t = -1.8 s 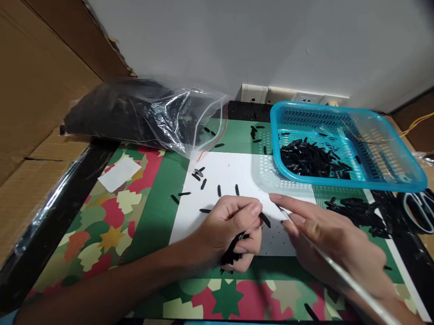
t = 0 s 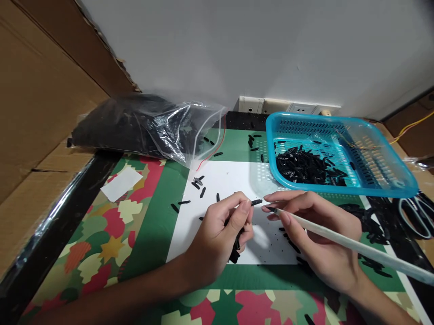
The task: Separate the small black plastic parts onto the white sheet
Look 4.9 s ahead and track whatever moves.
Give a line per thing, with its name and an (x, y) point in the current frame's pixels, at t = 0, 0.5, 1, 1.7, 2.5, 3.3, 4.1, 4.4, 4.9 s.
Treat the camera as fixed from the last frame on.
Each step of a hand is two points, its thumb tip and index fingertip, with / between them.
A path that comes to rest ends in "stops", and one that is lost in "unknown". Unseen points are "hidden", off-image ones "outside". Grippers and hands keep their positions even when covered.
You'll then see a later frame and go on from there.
white-handled craft knife: (339, 239) (281, 240) (270, 240) stops
handful of black plastic parts: (236, 242) (233, 242) (235, 245) (237, 250) (237, 251) (234, 252) (234, 256) (231, 239) (237, 243)
small black plastic part: (256, 202) (253, 200) (255, 204) (262, 213) (261, 214) hidden hidden hidden hidden
left hand: (252, 198)/(246, 225) (249, 195)/(242, 222) (254, 200)/(244, 228) (260, 209)/(251, 238) (257, 206)/(246, 237) (258, 204)/(245, 232) (252, 199)/(249, 239) (238, 184)/(248, 218) (253, 196)/(249, 221)
right hand: (279, 211)/(282, 220) (279, 215)/(269, 218) (272, 214)/(261, 199) (260, 216)/(257, 225) (262, 221)/(258, 216) (325, 188)/(323, 173) (277, 233)/(270, 237) (275, 215)/(267, 215) (250, 246)/(241, 245)

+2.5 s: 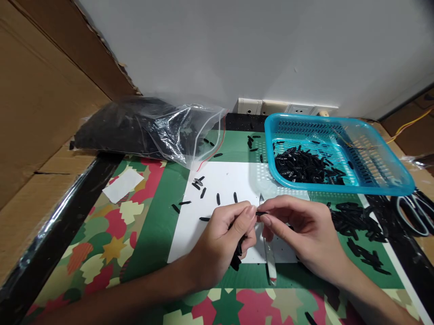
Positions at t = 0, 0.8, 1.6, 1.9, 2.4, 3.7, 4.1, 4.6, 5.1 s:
handful of black plastic parts: (237, 250) (235, 250) (235, 254) (231, 238) (237, 242) (237, 250) stops
left hand: (256, 206)/(246, 236) (258, 204)/(245, 231) (251, 199)/(249, 237) (238, 184)/(248, 217) (252, 195)/(250, 220) (258, 205)/(251, 224) (262, 210)/(254, 228) (258, 207)/(250, 222) (257, 207)/(253, 221)
right hand: (262, 220)/(258, 215) (323, 187)/(320, 172) (276, 232)/(270, 236) (274, 215)/(266, 214) (250, 245)/(241, 244) (265, 217)/(262, 212) (272, 207)/(263, 215) (269, 209)/(261, 221) (269, 212)/(262, 220)

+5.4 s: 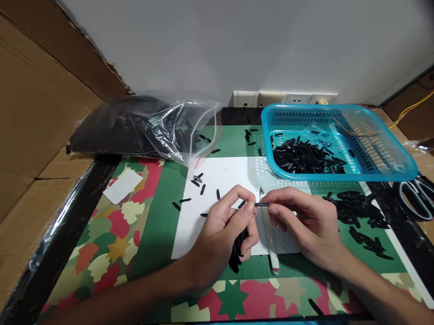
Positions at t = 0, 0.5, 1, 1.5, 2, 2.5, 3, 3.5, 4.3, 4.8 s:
white-handled craft knife: (269, 229) (269, 229) (269, 229) (269, 229) (269, 229) (269, 229) (269, 229) (269, 229) (263, 244) (344, 205)
handful of black plastic parts: (238, 246) (237, 244) (236, 240) (241, 244) (238, 241) (234, 242) (234, 240) (233, 236) (229, 228) (229, 240)
small black plastic part: hidden hidden hidden hidden (260, 219) (262, 208) (260, 207) (255, 203) (248, 194) (259, 208)
left hand: (255, 201)/(252, 214) (253, 201)/(251, 213) (248, 196)/(249, 212) (249, 195)/(256, 205) (250, 194)/(254, 214) (258, 198)/(251, 220) (253, 195)/(250, 215) (253, 191)/(244, 211) (247, 185)/(238, 204) (256, 197)/(246, 216)
right hand: (269, 207)/(262, 209) (269, 209)/(265, 211) (277, 201)/(272, 205) (261, 220)/(254, 221) (267, 215)/(268, 221) (274, 205)/(274, 211) (263, 211)/(270, 213) (277, 208)/(260, 209) (289, 221)/(280, 238) (306, 206)/(319, 208)

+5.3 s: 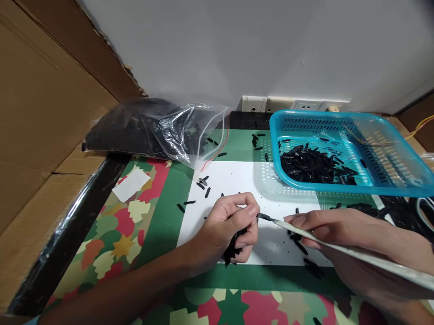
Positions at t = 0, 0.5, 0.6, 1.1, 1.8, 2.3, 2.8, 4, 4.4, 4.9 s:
white-handled craft knife: (342, 250) (338, 255) (334, 263) (320, 265) (333, 253) (335, 262) (298, 266) (330, 270) (315, 261) (276, 240)
small black plastic part: (264, 217) (262, 212) (263, 216) (266, 216) (267, 219) (264, 219) (262, 213) (272, 221) (264, 208) (262, 206)
left hand: (263, 204)/(251, 222) (265, 202)/(249, 220) (267, 204)/(249, 221) (268, 205)/(256, 225) (269, 206)/(253, 224) (270, 205)/(252, 223) (264, 202)/(249, 227) (265, 217)/(250, 235) (260, 205)/(246, 227) (259, 208)/(248, 229)
right hand: (308, 240)/(299, 247) (309, 242)/(300, 247) (301, 242)/(296, 253) (286, 239)/(284, 248) (286, 235)/(292, 244) (284, 239)/(295, 252) (284, 234)/(261, 226) (298, 215)/(280, 204) (287, 212)/(288, 224) (282, 212)/(274, 215)

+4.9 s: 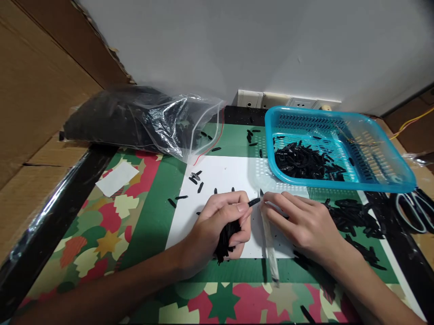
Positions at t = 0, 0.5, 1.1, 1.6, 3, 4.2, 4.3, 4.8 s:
white-handled craft knife: (268, 235) (255, 233) stops
left hand: (252, 203)/(240, 224) (259, 207)/(243, 227) (250, 194)/(252, 219) unknown
right hand: (274, 208)/(266, 211) (268, 212)/(263, 199) (286, 196)/(279, 186) (244, 236)/(241, 238) (265, 215)/(264, 216) (264, 210)/(260, 213) stops

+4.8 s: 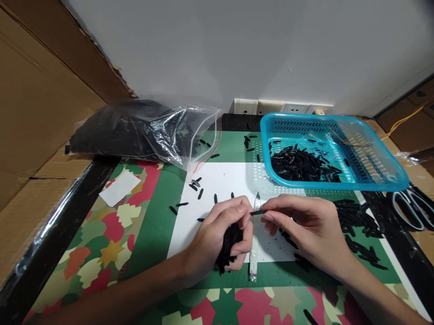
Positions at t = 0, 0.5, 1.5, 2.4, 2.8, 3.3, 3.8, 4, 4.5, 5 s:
handful of black plastic parts: (229, 245) (230, 246) (232, 246) (233, 249) (231, 250) stops
small black plastic part: hidden hidden hidden (256, 223) (257, 217) stops
left hand: (250, 202)/(244, 225) (253, 206)/(244, 223) (249, 199)/(251, 215) (250, 200)/(255, 222) (255, 205)/(247, 228) stops
right hand: (265, 213)/(260, 216) (263, 216)/(260, 218) (299, 184)/(300, 180) (268, 220)/(264, 228) (273, 216)/(268, 223) (273, 215)/(267, 220) (270, 218)/(266, 221) stops

